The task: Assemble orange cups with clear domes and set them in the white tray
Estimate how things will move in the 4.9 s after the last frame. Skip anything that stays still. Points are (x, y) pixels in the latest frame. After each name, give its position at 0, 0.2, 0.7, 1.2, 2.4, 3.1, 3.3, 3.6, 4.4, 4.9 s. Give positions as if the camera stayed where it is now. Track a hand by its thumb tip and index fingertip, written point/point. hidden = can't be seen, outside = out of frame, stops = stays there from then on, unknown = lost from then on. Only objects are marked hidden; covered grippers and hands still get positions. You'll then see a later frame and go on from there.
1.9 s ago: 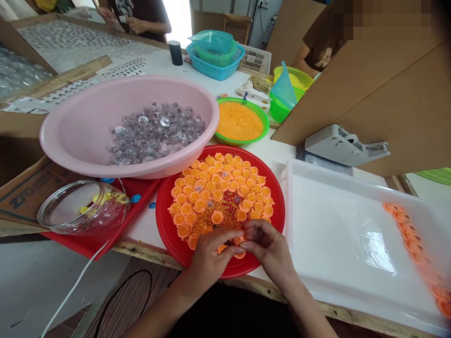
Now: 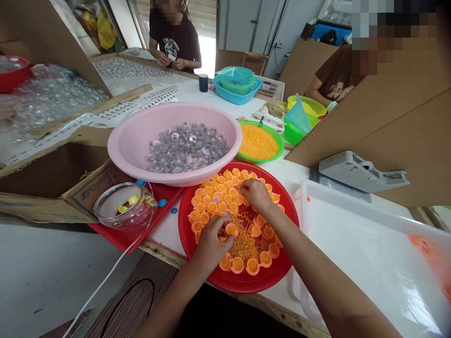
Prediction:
orange cup: (231, 229) (232, 230) (247, 236) (247, 244) hidden (245, 238) (248, 241) (249, 241) stops
clear dome: (240, 191) (247, 194) (256, 238) (248, 244) hidden (249, 239) (249, 242) stops
left hand: (230, 234)/(234, 222) (233, 235)/(236, 225) (250, 243)/(248, 231) (252, 251)/(248, 240) (246, 239)/(247, 214) (250, 245)/(250, 236) (253, 250)/(252, 239) (253, 249)/(255, 235) (254, 248)/(253, 241) (255, 243)/(259, 239)
right hand: (243, 189)/(240, 187) (249, 195)/(245, 198) (256, 242)/(260, 245) (257, 251)/(246, 246) (242, 236)/(237, 243) (251, 245)/(254, 245) (251, 249)/(256, 248) (252, 249)/(251, 238) (252, 249)/(255, 250) (252, 248)/(256, 245)

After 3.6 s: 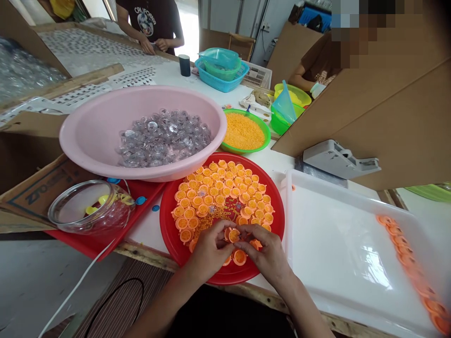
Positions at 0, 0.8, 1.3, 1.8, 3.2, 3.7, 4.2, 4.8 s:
orange cup: (234, 236) (233, 238) (236, 238) (236, 233) (238, 234) (281, 209) (295, 193) (295, 195)
clear dome: (235, 236) (233, 238) (236, 238) (237, 234) (238, 234) (282, 210) hidden hidden
left hand: (238, 243)/(241, 228) (239, 242)/(239, 234) (240, 237)/(245, 232) (235, 235)/(242, 224) (240, 238)/(241, 223) (259, 250)/(255, 221) (213, 209)/(218, 213) (197, 193)/(203, 194)
right hand: (238, 243)/(237, 232) (238, 243)/(241, 243) (239, 241)/(242, 238) (242, 243)/(241, 230) (244, 242)/(244, 229) (290, 211)/(285, 208) (290, 187)/(291, 191) (207, 194)/(201, 195)

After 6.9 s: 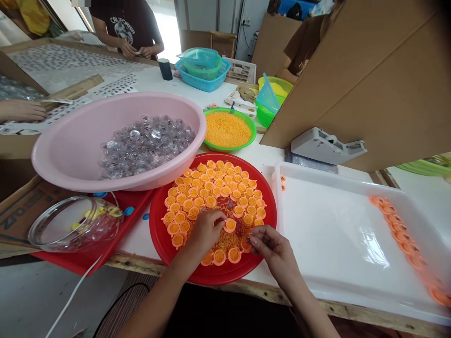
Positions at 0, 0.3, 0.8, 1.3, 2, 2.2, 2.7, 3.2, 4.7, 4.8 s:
orange cup: (230, 225) (232, 232) (229, 235) (233, 240) (233, 235) (233, 236) (233, 235) (287, 204) stops
clear dome: (249, 240) (240, 236) (234, 244) (231, 240) (231, 235) (230, 235) (232, 233) hidden hidden hidden
left hand: (222, 221)/(227, 224) (230, 229)/(227, 231) (227, 228)/(229, 224) (233, 235)/(236, 230) (234, 245)/(236, 233) (232, 244)/(235, 235) (231, 240)/(230, 233) (230, 234)/(230, 230) (195, 232)/(191, 226) (199, 230)/(197, 222)
right hand: (250, 238)/(251, 237) (243, 235)/(242, 233) (238, 243)/(238, 240) (235, 240)/(238, 239) (238, 239)/(239, 241) (237, 239)/(240, 234) (229, 243)/(230, 239) (288, 196)/(292, 201) (217, 215)/(214, 218) (221, 214)/(217, 216)

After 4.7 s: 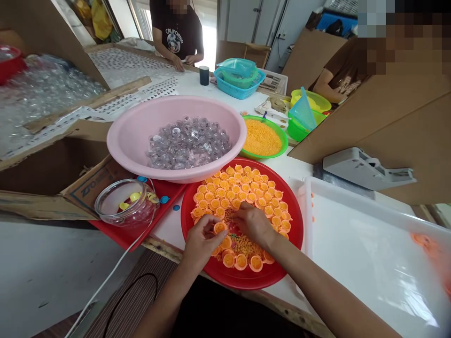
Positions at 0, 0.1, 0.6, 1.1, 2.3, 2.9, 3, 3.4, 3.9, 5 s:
orange cup: (220, 228) (224, 228) (225, 225) (236, 226) (249, 226) (252, 228) (251, 228) (325, 228) hidden hidden
clear dome: hidden hidden (238, 218) (251, 226) (251, 226) (253, 227) (252, 227) (326, 227) hidden hidden
left hand: (226, 229)/(222, 223) (230, 229)/(227, 221) (231, 231)/(227, 219) (239, 231)/(237, 218) (251, 232)/(252, 223) (251, 234)/(250, 227) (250, 231)/(246, 221) (254, 233)/(253, 230) (234, 236)/(238, 232) unknown
right hand: (243, 217)/(239, 220) (247, 217)/(243, 219) (241, 224)/(235, 226) (254, 231)/(249, 219) (253, 230)/(255, 227) (251, 234)/(253, 226) (250, 235)/(251, 230) (328, 223)/(329, 227) (303, 216)/(302, 218) (250, 227)/(247, 228)

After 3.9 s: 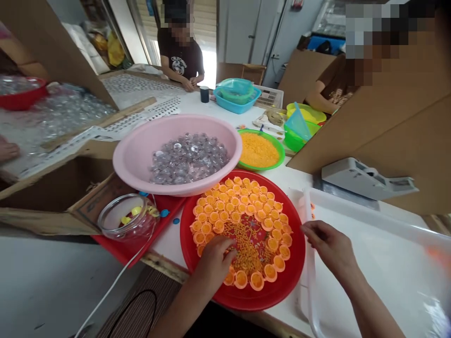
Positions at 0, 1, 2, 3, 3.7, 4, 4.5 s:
handful of clear domes: hidden hidden hidden hidden hidden (200, 171) (196, 158)
right hand: (303, 229)/(303, 231) (249, 241)/(247, 242) (243, 248)/(242, 249) (249, 246)/(244, 241) (203, 166)/(201, 152) (207, 184)/(199, 169) (208, 166)/(201, 164)

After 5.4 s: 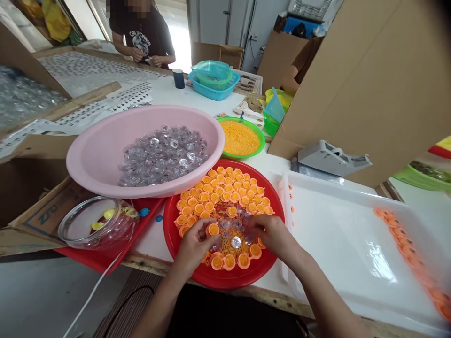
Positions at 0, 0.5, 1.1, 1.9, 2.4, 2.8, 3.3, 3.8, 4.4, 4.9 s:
orange cup: (213, 229) (216, 231) (222, 233) (227, 233) (227, 233) (226, 234) (227, 234) (231, 234) stops
clear dome: hidden hidden (241, 231) (232, 233) (235, 235) (241, 228) (241, 230) (234, 233) stops
left hand: (220, 233)/(218, 223) (223, 235)/(221, 223) (229, 235)/(227, 229) (234, 233)/(231, 233) (229, 229)/(227, 229) (228, 229)/(226, 229) (229, 230)/(226, 230) (232, 232)/(232, 230) (238, 241)/(236, 233) (236, 240)/(234, 237)
right hand: (257, 228)/(249, 232) (239, 244)/(229, 234) (243, 239)/(241, 230) (235, 235)/(232, 233) (235, 237)/(238, 233) (243, 232)/(246, 226) (241, 233)/(241, 226) (236, 238)/(239, 234) (236, 237)/(242, 237) (237, 237)/(240, 240)

